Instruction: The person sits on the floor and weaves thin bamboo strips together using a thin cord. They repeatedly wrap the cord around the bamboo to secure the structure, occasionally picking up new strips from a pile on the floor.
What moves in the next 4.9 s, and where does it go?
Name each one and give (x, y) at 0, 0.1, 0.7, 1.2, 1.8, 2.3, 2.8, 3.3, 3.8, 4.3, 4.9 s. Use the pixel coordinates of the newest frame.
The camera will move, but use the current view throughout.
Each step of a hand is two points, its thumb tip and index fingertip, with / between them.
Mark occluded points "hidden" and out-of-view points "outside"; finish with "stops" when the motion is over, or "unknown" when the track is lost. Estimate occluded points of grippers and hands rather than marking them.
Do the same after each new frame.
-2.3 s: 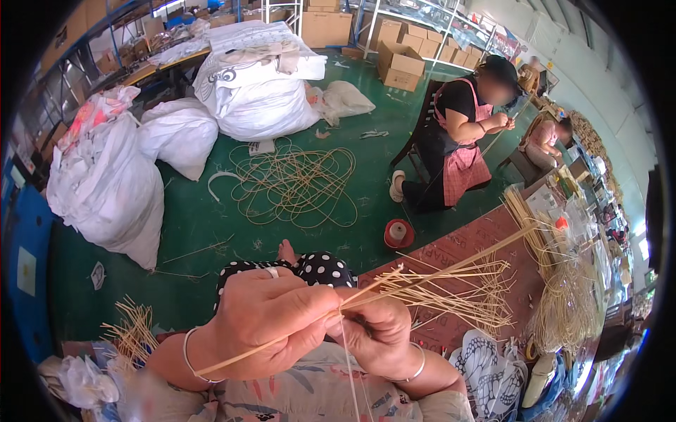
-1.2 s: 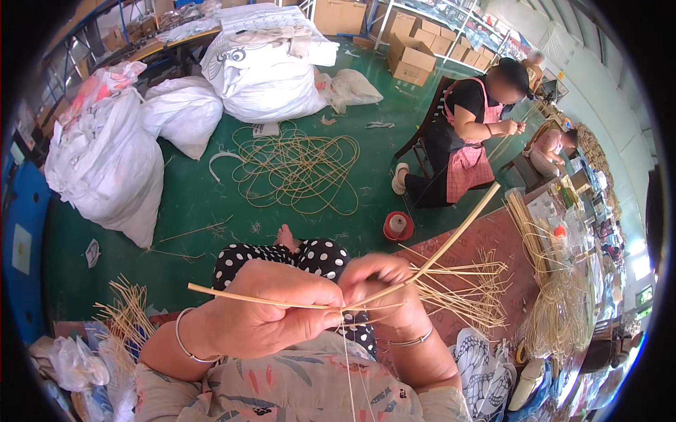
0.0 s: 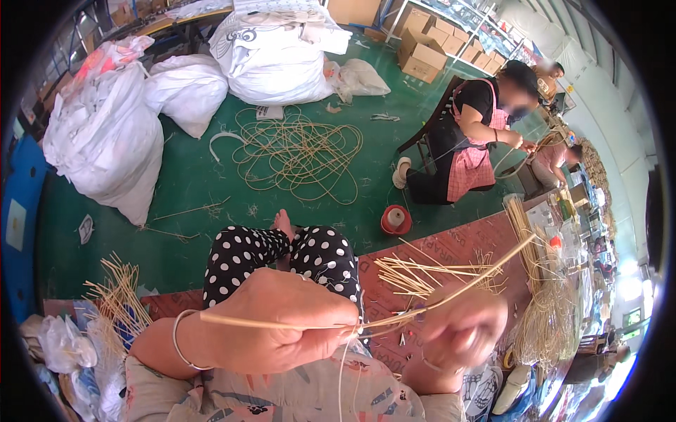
tied bamboo strip frame: (359, 326) (360, 329) (365, 319) (338, 292) (261, 217) (376, 358) (339, 258) (361, 351) (343, 275) (338, 266) (345, 269)
small black thread snips: hidden (450, 297) hidden hidden hidden hidden hidden hidden hidden (347, 329) (369, 273)
thin white cord: (341, 369) (337, 376) (364, 369) (341, 349) (359, 368) (377, 385) (340, 334) (353, 369) (346, 339) (330, 346) (333, 347)
left hand: (348, 339)/(352, 329) (353, 340)/(354, 332) (356, 327)/(355, 317) (335, 302)/(327, 295) (250, 240)/(241, 227) (345, 360)/(366, 346) (324, 266)/(326, 264) (337, 344)/(342, 336) (326, 290)/(327, 279) (327, 278)/(334, 261) (329, 285)/(336, 276)
right hand: (436, 349)/(440, 305) (438, 304)/(430, 264) (351, 303)/(350, 301) (433, 346)/(415, 342) (358, 357)/(378, 343) outside/(366, 404) (341, 266)/(342, 263) outside (345, 277)/(345, 276) (327, 356)/(310, 345) (373, 285)/(391, 260)

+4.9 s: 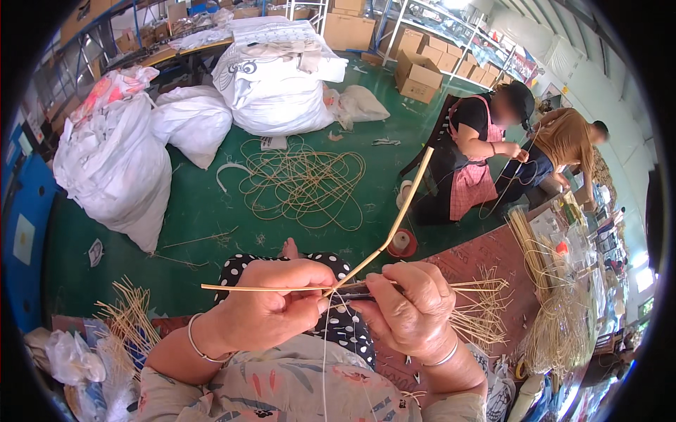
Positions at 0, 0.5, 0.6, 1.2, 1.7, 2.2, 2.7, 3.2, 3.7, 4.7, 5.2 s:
tied bamboo strip frame: (334, 289) (336, 287) (335, 284) (335, 263) (110, 310) hidden hidden hidden hidden hidden hidden
tied bamboo strip frame: hidden hidden hidden hidden hidden hidden hidden (495, 345) (519, 317) (495, 311) (480, 306)
small black thread snips: (357, 292) (355, 287) (378, 288) hidden hidden hidden hidden hidden hidden hidden (465, 311)
left hand: (321, 303)/(326, 295) (325, 302)/(330, 292) (322, 300)/(328, 291) (279, 324)/(278, 317) (121, 332)/(116, 330) (149, 310)/(144, 308) (155, 306)/(149, 303) (183, 289)/(182, 286) outside/(443, 394) (567, 411)/(583, 377) (568, 332)/(581, 305)
right hand: (364, 303)/(375, 279) (358, 300)/(374, 275) (364, 293)/(388, 263) (355, 261)/(359, 262) (385, 262)/(386, 258) (443, 328)/(440, 333) (449, 328)/(448, 330) (485, 337)/(484, 339) (513, 312)/(513, 317) (495, 318)/(491, 321) (470, 298)/(475, 304)

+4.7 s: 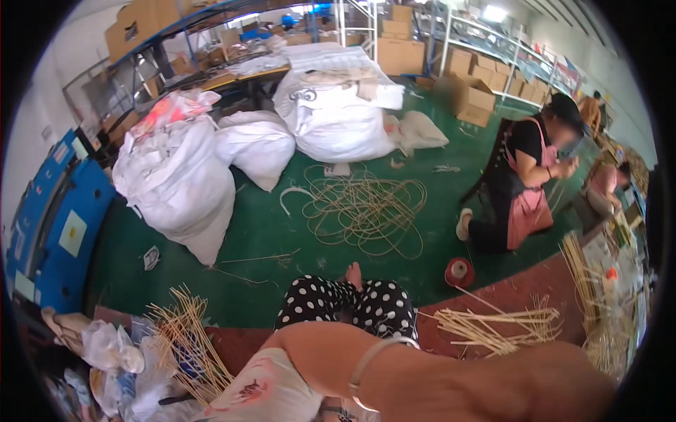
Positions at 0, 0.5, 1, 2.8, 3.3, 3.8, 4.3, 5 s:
tied bamboo strip frame: (541, 337) (527, 333) (498, 302) (284, 328) (427, 331) (426, 349) (417, 336) (417, 308)
small black thread snips: hidden (512, 338) (481, 317) hidden hidden (458, 329) (439, 321) (458, 343)
thin white cord: hidden hidden hidden hidden (412, 378) (401, 391) (399, 384) (460, 407)
right hand: (540, 345)/(536, 348) (518, 324)/(522, 330) (467, 307)/(468, 307) (456, 421)/(452, 412) (418, 359)/(426, 345) (439, 326)/(431, 316) (418, 338)/(406, 335) (468, 349)/(432, 381)

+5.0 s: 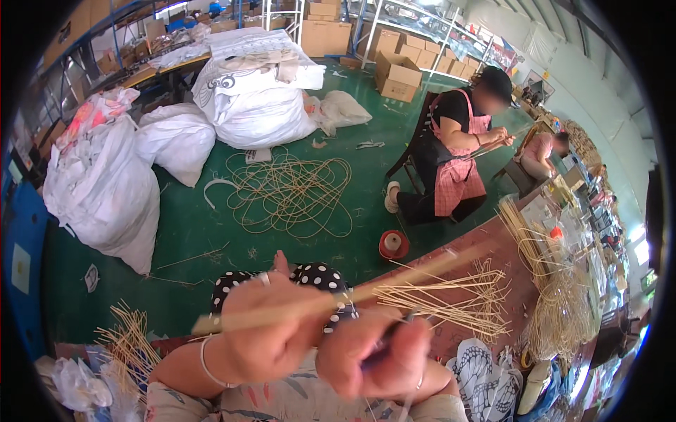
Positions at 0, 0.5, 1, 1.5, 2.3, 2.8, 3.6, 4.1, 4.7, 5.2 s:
tied bamboo strip frame: (338, 300) (348, 380) (322, 282) (347, 398) (336, 297) (342, 291) (369, 263) (205, 343) (360, 335) (346, 317)
small black thread snips: (389, 338) (369, 348) (353, 355) (357, 337) (361, 312) (342, 306) (447, 277) hidden hidden hidden
thin white cord: (407, 406) (348, 399) (326, 363) (328, 368) (330, 376) (335, 378) hidden hidden (358, 388) (348, 383)
left hand: (322, 313)/(329, 299) (326, 376)/(339, 364) (305, 296)/(310, 294) (330, 386)/(332, 380) (323, 319)/(324, 307) (333, 329)/(330, 301) (359, 272)/(361, 260) (346, 415)/(373, 408) (349, 340)/(350, 334) (338, 324)/(340, 315)
right hand: (402, 344)/(366, 381) (334, 384)/(334, 363) (314, 354)/(329, 346) outside/(341, 401) (340, 324)/(362, 293) (329, 313)/(353, 288) (433, 263)/(420, 263) outside (349, 328)/(351, 321) (337, 334)/(342, 318)

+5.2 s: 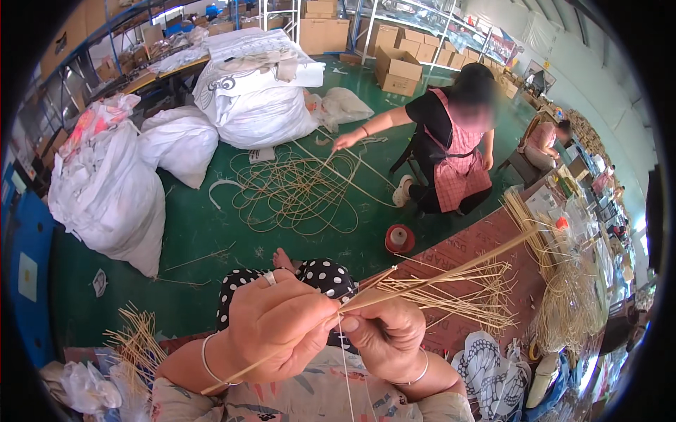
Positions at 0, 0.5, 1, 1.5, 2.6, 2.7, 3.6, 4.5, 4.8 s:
tied bamboo strip frame: (343, 308) (344, 334) (355, 344) (324, 341) (365, 310) (363, 338) (344, 331) (347, 380) (342, 342)
thin white cord: (346, 375) (337, 382) (353, 385) (329, 380) (385, 358) (391, 356) (343, 379) stops
left hand: (335, 315)/(336, 305) (329, 341)/(333, 337) (343, 348)/(345, 342) (318, 343)/(316, 335) (345, 316)/(354, 308) (345, 337)/(351, 327) (325, 335)/(331, 325) (335, 380)/(328, 375) (323, 341)/(324, 335)
right hand: (336, 326)/(340, 309) (423, 360)/(419, 322) (343, 334)/(349, 331) (489, 316)/(461, 320) (408, 395)/(392, 395) (433, 411)/outside (331, 341)/(336, 331) outside/(355, 404) (337, 341)/(338, 338)

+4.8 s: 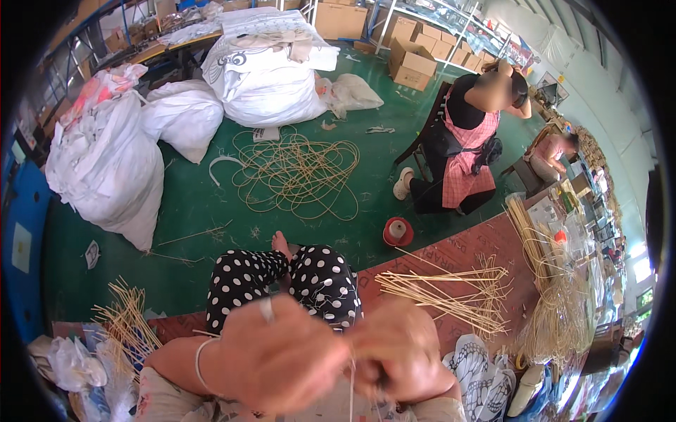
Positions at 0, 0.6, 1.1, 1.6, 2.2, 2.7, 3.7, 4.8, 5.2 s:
tied bamboo strip frame: (357, 346) (342, 301) (348, 294) (345, 258) (118, 336) hidden hidden hidden hidden
tied bamboo strip frame: hidden hidden hidden hidden hidden hidden hidden (491, 322) (459, 266)
small black thread snips: hidden (388, 313) (362, 296) (384, 267) hidden hidden hidden hidden hidden
thin white cord: (352, 390) (334, 367) (331, 372) hidden hidden hidden hidden hidden hidden
left hand: (335, 342)/(339, 338) (340, 331)/(335, 304) (352, 320)/(348, 299) (282, 301)/(285, 295) (122, 340)/(122, 343) (148, 315)/(143, 314) (180, 294)/(174, 291) (210, 278)/(210, 274) (205, 288)/(204, 285)
right hand: (347, 342)/(351, 341) (379, 317)/(404, 290) (368, 295)/(378, 277) (364, 265)/(375, 259) (401, 273)/(399, 274) (434, 309)/(432, 315) (447, 322)/(442, 324) (491, 319)/(487, 323) (473, 294)/(470, 297)

